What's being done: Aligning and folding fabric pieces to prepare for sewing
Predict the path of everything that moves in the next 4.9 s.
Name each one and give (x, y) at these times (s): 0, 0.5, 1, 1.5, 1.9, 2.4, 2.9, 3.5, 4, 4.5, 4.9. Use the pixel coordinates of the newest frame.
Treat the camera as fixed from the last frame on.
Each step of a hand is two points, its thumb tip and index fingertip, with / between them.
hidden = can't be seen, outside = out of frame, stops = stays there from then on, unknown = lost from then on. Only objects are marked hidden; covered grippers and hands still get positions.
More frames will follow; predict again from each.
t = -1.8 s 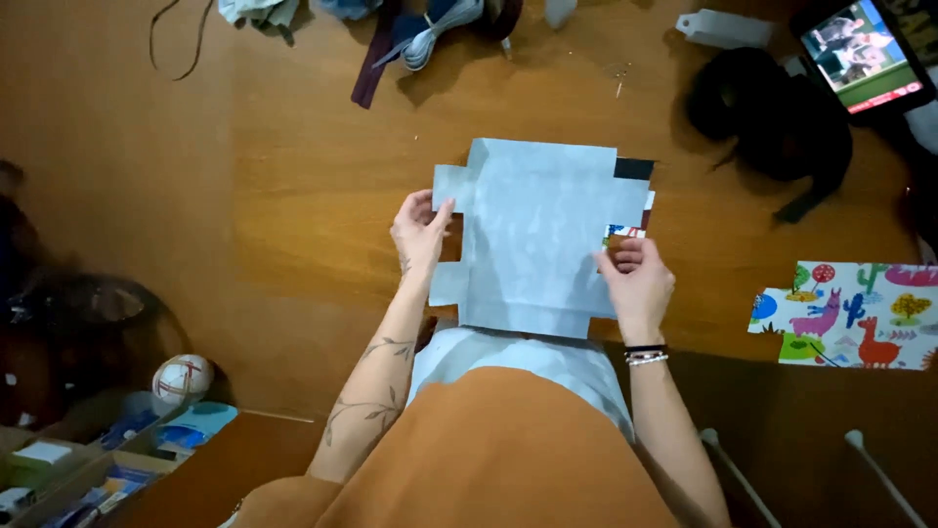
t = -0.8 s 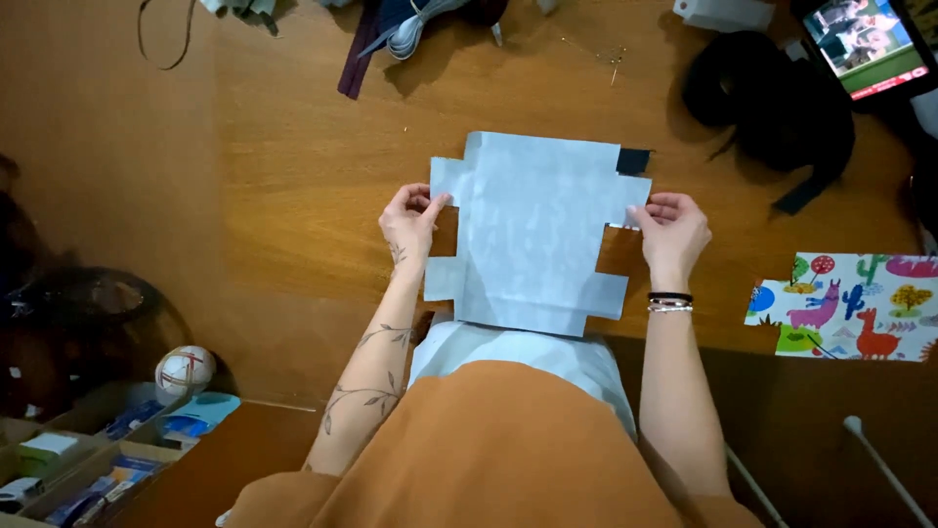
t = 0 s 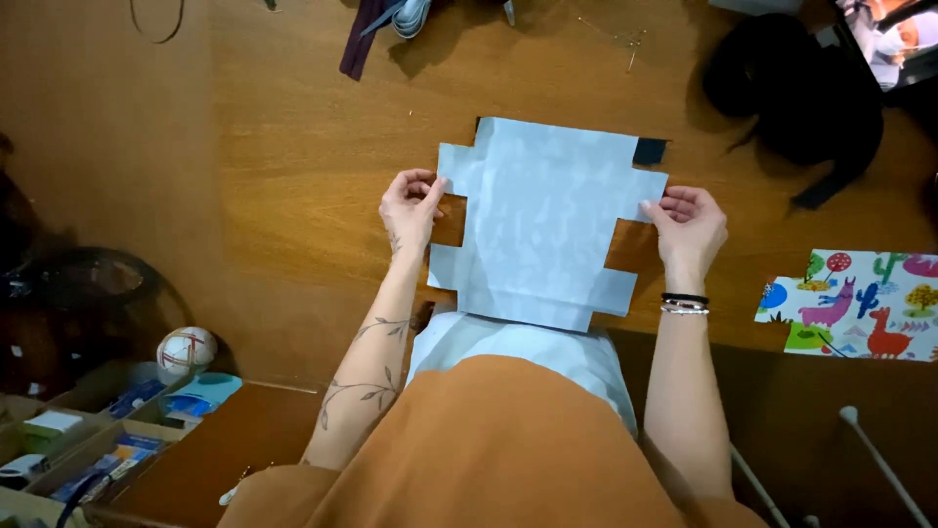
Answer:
light blue fabric piece with tabs: (544, 223) (544, 222) (544, 222) (543, 212) (536, 196) stops
left hand: (445, 181)/(433, 177) (441, 182)/(429, 177) (441, 182)/(429, 176) (513, 183)/(519, 151) (521, 169)/(514, 131) (526, 171)/(516, 132) (542, 176)/(532, 134) (547, 179)/(528, 135) stops
right hand: (643, 206)/(668, 192) (646, 203)/(670, 191) (646, 203)/(670, 190) (567, 180)/(571, 164) (543, 173)/(547, 152) (544, 172)/(547, 154) (551, 178)/(550, 155) (644, 181)/(666, 175) (648, 183)/(663, 177) (648, 183)/(667, 176) (619, 181)/(627, 173)

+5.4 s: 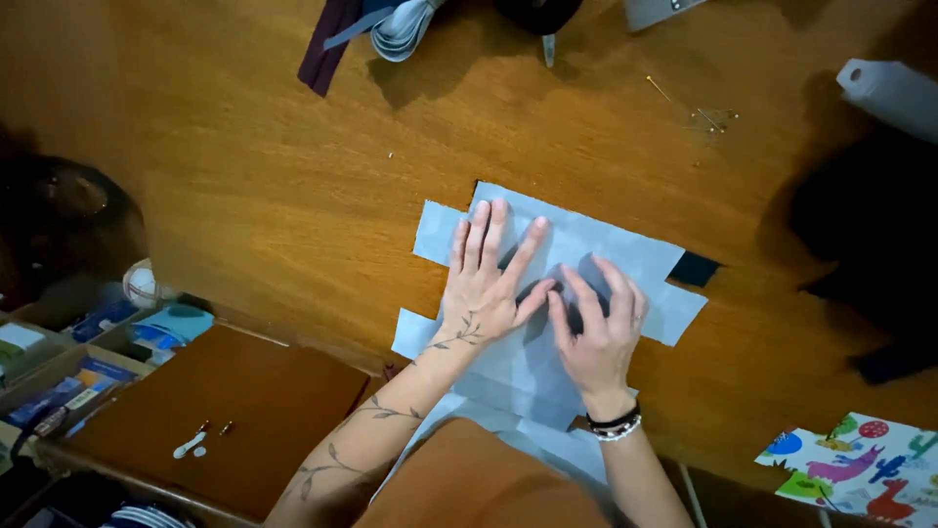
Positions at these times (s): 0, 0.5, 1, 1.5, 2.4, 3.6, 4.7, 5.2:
light blue fabric piece with tabs: (539, 305) (544, 301) (536, 294) (536, 288) (535, 289) (527, 285) (523, 296) (521, 297)
left hand: (555, 280)/(546, 224) (559, 279)/(543, 223) (554, 279)/(540, 222) (550, 276)/(541, 223) (550, 283)/(541, 234) (546, 281)/(534, 240) (485, 201)/(483, 194) (482, 203)/(486, 203)
right hand: (557, 291)/(567, 269) (689, 162)/(733, 156) (686, 183)/(688, 183) (540, 204)/(524, 201) (526, 202)/(526, 202) (518, 199)/(519, 198) stops

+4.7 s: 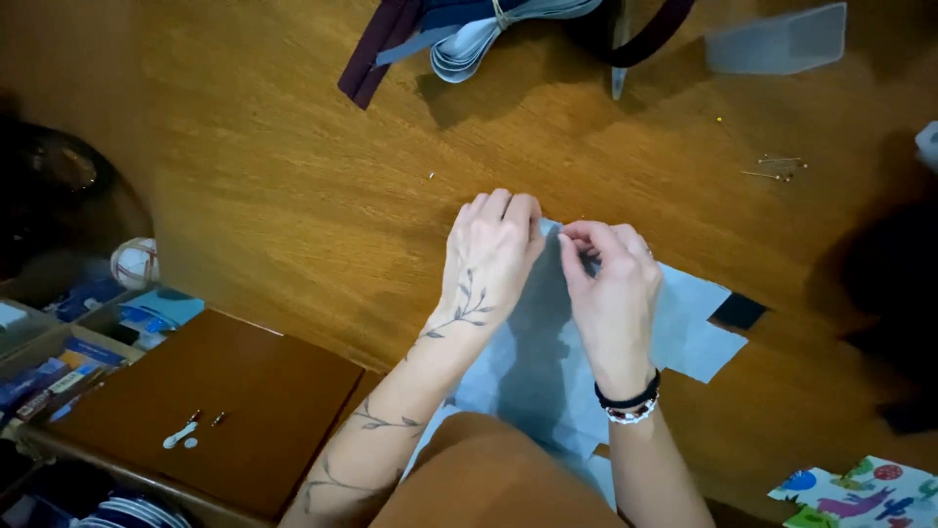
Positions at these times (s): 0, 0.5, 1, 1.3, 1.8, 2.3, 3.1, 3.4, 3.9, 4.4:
left hand: (527, 230)/(527, 223) (528, 236)/(535, 238) (545, 237)/(533, 201) (550, 240)/(533, 208) (500, 213)/(498, 208) (620, 323)/(620, 264) (615, 324)/(626, 270) (615, 325)/(622, 273) (614, 324)/(612, 266) (609, 328)/(596, 271)
right hand: (564, 240)/(566, 236) (562, 238)/(565, 237) (567, 242)/(571, 247) (558, 249)/(581, 242) (575, 250)/(612, 233) (711, 302)/(713, 302) (660, 281)/(666, 271) (647, 280)/(652, 278) (638, 277)/(636, 275) (619, 279)/(616, 269)

